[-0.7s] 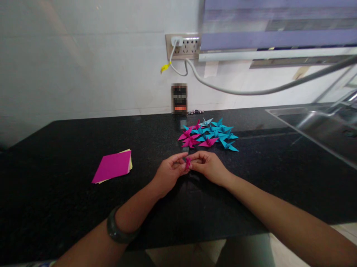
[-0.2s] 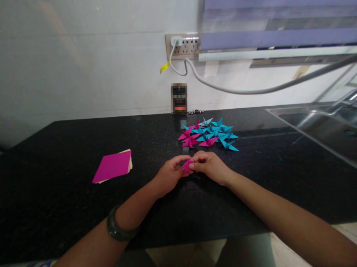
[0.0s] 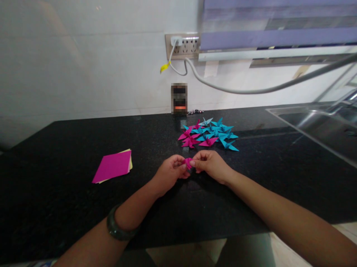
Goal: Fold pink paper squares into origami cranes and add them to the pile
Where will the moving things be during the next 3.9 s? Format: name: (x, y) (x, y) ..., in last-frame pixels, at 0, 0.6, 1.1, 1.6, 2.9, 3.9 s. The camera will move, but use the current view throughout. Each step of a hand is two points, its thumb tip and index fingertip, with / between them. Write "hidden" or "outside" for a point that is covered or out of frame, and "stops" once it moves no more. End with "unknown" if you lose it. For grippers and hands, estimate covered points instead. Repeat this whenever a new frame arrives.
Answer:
pink origami crane: (189, 163) (188, 157) (189, 158) (190, 161) (188, 155) (205, 149)
left hand: (192, 165)/(187, 165) (183, 158)/(181, 162) (185, 159)/(182, 164) (187, 161)/(186, 166) (183, 157)/(183, 162) (177, 153)/(177, 157)
right hand: (188, 165)/(193, 164) (193, 156)/(198, 160) (194, 155)/(198, 159) (192, 161)/(196, 164) (193, 155)/(195, 159) (209, 146)/(213, 151)

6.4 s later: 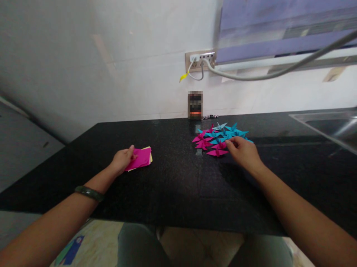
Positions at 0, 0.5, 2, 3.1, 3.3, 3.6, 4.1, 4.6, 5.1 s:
pink paper square: (139, 158) (142, 157) (197, 158) (195, 152) (196, 153) (197, 154) (197, 154) (196, 155) (197, 157)
left hand: (136, 146)/(134, 157) (145, 167)/(141, 162) (190, 149)/(199, 151) (195, 158)/(195, 155) (195, 157)/(196, 156) (196, 158)/(197, 158) (195, 157)/(197, 158) (195, 157)/(197, 158) (197, 160)/(196, 161)
right hand: (227, 142)/(228, 145) (226, 144)/(227, 146) (205, 164)/(198, 159) (203, 156)/(207, 161) (204, 156)/(211, 163) (205, 153)/(213, 163) stops

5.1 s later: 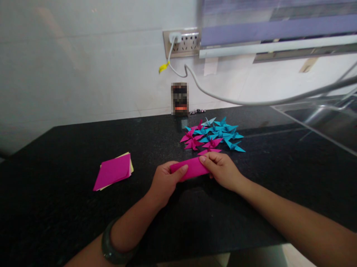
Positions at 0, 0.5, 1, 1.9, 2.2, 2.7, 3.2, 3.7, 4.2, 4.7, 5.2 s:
pink paper square: (190, 168) (191, 179) (194, 170) (192, 178) (194, 180) (195, 180) (191, 180) (185, 167) (185, 164) (189, 168) (188, 169)
left hand: (189, 166)/(188, 166) (190, 172)/(190, 177) (189, 167)/(191, 170) (192, 173)/(188, 168) (193, 176)/(195, 178) (193, 176)/(195, 176) (182, 169)/(184, 174) (181, 159)/(187, 163) (185, 163)/(188, 158) (188, 164)/(190, 161) (188, 165)/(186, 163)
right hand: (201, 158)/(206, 169) (197, 165)/(203, 175) (190, 172)/(194, 169) (198, 171)/(198, 176) (197, 174)/(195, 177) (200, 174)/(198, 178) (208, 160)/(206, 160) (195, 166)/(198, 173) (194, 173)/(194, 177) (194, 167)/(198, 170) (193, 166)/(197, 170)

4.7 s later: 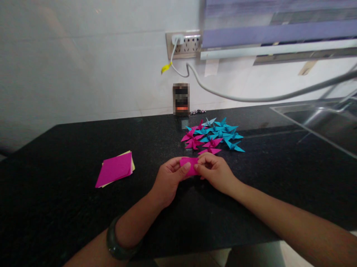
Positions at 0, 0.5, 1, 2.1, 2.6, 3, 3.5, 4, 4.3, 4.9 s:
pink paper square: (190, 166) (189, 167) (188, 168) (189, 176) (187, 170) (191, 168) (193, 170) (196, 175) (194, 175) (190, 173)
left hand: (189, 163)/(191, 160) (188, 163)/(187, 162) (189, 164)/(188, 163) (190, 170)/(192, 173) (183, 163)/(186, 165) (188, 165)/(189, 166) (189, 167)/(191, 169) (193, 172)/(194, 178) (189, 169)/(192, 173) (190, 166)/(191, 167)
right hand: (195, 166)/(199, 169) (194, 164)/(197, 168) (193, 165)/(198, 169) (191, 171)/(195, 175) (196, 171)/(196, 173) (193, 164)/(198, 169) (194, 163)/(198, 167) (193, 165)/(197, 170) (194, 166)/(199, 173) (192, 171)/(197, 177)

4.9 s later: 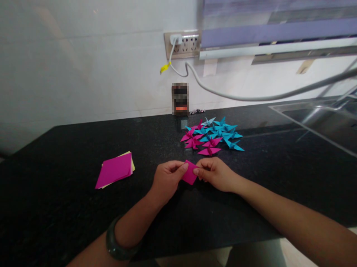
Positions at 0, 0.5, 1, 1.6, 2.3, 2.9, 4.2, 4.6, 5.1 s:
pink paper square: (190, 173) (194, 172) (195, 173) (191, 178) (188, 182) (188, 184) (189, 177) stops
left hand: (190, 165)/(191, 167) (189, 164)/(193, 166) (189, 168)/(191, 160) (190, 172)/(191, 172) (190, 170)/(196, 170) (191, 172)/(196, 172) (193, 169)/(192, 174) stops
right hand: (192, 171)/(197, 177) (194, 164)/(199, 171) (196, 164)/(200, 172) (197, 166)/(194, 170) (202, 172)/(189, 172) (203, 182)/(191, 182) (191, 175)/(199, 176) (194, 176)/(201, 175) (194, 179)/(200, 178)

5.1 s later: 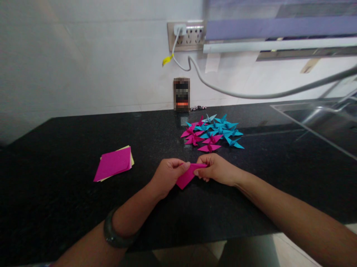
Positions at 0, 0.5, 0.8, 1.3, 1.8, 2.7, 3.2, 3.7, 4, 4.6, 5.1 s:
pink paper square: (187, 174) (186, 175) (187, 175) (184, 171) (189, 166) (195, 166) (191, 174) (192, 174) (191, 172) stops
left hand: (193, 164)/(191, 171) (192, 165)/(189, 168) (190, 166)/(189, 171) (186, 160)/(182, 166) (188, 159)/(185, 159) (194, 165)/(197, 165) (191, 164)/(194, 165) (193, 168)/(195, 167) (191, 164)/(192, 166) (189, 163)/(192, 167) (188, 163)/(190, 165)
right hand: (193, 174)/(200, 173) (193, 174)/(200, 174) (191, 175)/(196, 176) (203, 166)/(201, 172) (197, 160)/(196, 161) (195, 159)/(193, 161) (201, 167)/(188, 164) (199, 165)/(190, 163) (198, 162)/(192, 163) (200, 170)/(188, 170) (199, 168)/(187, 166)

